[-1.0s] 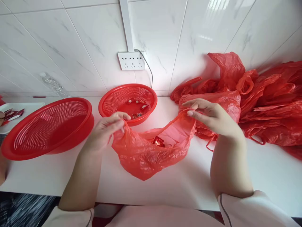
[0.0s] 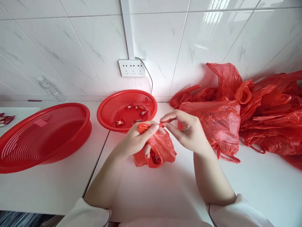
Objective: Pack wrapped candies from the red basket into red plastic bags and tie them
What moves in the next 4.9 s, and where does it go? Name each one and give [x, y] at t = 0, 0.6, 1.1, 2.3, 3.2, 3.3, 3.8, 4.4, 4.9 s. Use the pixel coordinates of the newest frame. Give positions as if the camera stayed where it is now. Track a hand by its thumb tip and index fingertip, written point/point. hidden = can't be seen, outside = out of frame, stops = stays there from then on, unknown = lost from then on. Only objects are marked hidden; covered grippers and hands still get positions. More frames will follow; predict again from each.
red plastic bag: [155, 146] [156, 145] [158, 145] [176, 155] outside stops
flat stack of red plastic bags: [213, 125] [213, 125] [213, 125] [213, 125] [213, 125] [213, 125] [213, 125] [188, 133] [180, 129]
crumpled bunch of red plastic bags: hidden hidden hidden hidden hidden hidden hidden [253, 93] [235, 130]
left hand: [157, 124]/[161, 134] [147, 132]/[151, 139] [145, 129]/[144, 130] [145, 147]/[146, 144] [143, 146]/[145, 145] [143, 146]/[145, 145] [143, 148]/[146, 147] [143, 147]/[146, 146] [176, 161]/[185, 147]
right hand: [168, 124]/[163, 123] [161, 124]/[150, 115] [173, 121]/[177, 124] [186, 151]/[172, 145] [297, 100]/[292, 97] [267, 100]/[262, 99] [213, 95]/[211, 93] [188, 124]/[177, 116] [214, 126]/[249, 114]

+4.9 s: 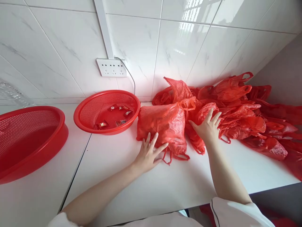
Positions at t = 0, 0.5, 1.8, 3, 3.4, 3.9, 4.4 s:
red plastic bag: hidden hidden [147, 139] [155, 151] [137, 151] [145, 145] [142, 142]
flat stack of red plastic bags: [162, 126] [169, 109] [159, 113] stops
crumpled bunch of red plastic bags: [204, 123] [214, 115] [207, 114] stops
left hand: [160, 157]/[166, 142] [165, 132]/[168, 121] [139, 134]/[142, 128] [142, 151]/[142, 154] [147, 160]/[154, 155] [134, 152]/[132, 155] [124, 148]/[123, 149]
right hand: [189, 121]/[213, 109] [231, 116]/[237, 111] [161, 126]/[152, 119] [152, 139]/[146, 142] [149, 137]/[144, 141] [160, 136]/[153, 135] [160, 143]/[155, 139]

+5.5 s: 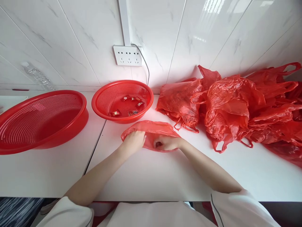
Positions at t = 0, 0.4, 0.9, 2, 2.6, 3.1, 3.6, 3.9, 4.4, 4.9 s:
red perforated basket: [123, 102] [123, 102] [123, 102] [123, 101] [121, 85] [137, 81] [134, 86] [144, 86] [137, 85] [144, 87]
red plastic bag: [151, 134] [150, 149] [149, 143] [145, 145] stops
dark wrapped candy: [133, 113] [133, 113] [133, 113] [133, 113] [133, 113] [133, 113] [133, 113] [133, 113] [133, 113] [147, 119]
red candy with white label: hidden hidden hidden hidden [147, 103] [151, 108] [151, 143] stops
red and orange wrapped candy: hidden hidden hidden hidden [147, 93] [147, 93] [147, 93] [153, 115] [148, 140] [148, 140]
left hand: [145, 135]/[144, 135] [141, 149]/[143, 136] [131, 148]/[143, 134] [108, 111]/[99, 110] [114, 121]/[112, 113] [122, 123]/[123, 118] [123, 124]/[124, 121] [126, 126]/[127, 121] [123, 124]/[125, 119] [126, 125]/[127, 125]
right hand: [161, 149]/[159, 151] [158, 157]/[155, 158] [165, 150]/[154, 130] [164, 123]/[157, 114] [163, 119]/[156, 113] [149, 125]/[148, 116] [151, 130]/[148, 132] [152, 123]/[150, 118] [150, 127]/[147, 127] [150, 128]/[145, 122]

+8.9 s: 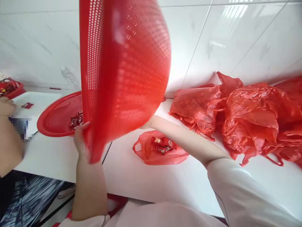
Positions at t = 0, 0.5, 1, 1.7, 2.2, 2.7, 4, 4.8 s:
red perforated basket: hidden [24, 95] [55, 105] [77, 112] [81, 107] stops
red perforated basket: [73, 114] [101, 110] [141, 104] [148, 101] stops
red plastic bag: [160, 148] [160, 148] [160, 148] [160, 148] [164, 145] [179, 133] [171, 133] [178, 132]
right hand: [134, 122]/[133, 119] [103, 119]/[110, 113] [158, 117]/[161, 111] [187, 125]/[186, 118] [184, 143]/[184, 142] [215, 103]/[214, 105] [185, 134]/[185, 131] [195, 116]/[195, 111]

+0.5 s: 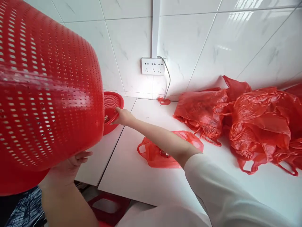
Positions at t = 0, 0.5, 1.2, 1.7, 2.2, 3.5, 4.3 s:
red perforated basket: [47, 98] [71, 106] [87, 112] [93, 109] stops
red perforated basket: [109, 112] [147, 106] [153, 103] stops
red plastic bag: [163, 153] [163, 153] [163, 153] [170, 147] [188, 135] [178, 134] [184, 134]
right hand: [110, 119]/[116, 115] [163, 118]/[166, 113] [193, 127]/[191, 120] [189, 145]/[189, 144] [222, 106]/[221, 108] [191, 136]/[191, 134] [201, 119]/[201, 114]

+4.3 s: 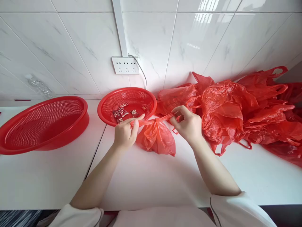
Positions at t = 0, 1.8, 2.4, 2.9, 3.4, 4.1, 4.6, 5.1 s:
red plastic bag: hidden [242, 138] [203, 171] [182, 132] [162, 141] [149, 147] [150, 141] [149, 142]
left hand: [137, 121]/[144, 117] [134, 135]/[136, 138] [135, 137]/[137, 140] [124, 149]/[129, 142] [140, 148]/[146, 149] [151, 198]/[156, 197] [142, 150]/[141, 147] [141, 142]/[144, 140]

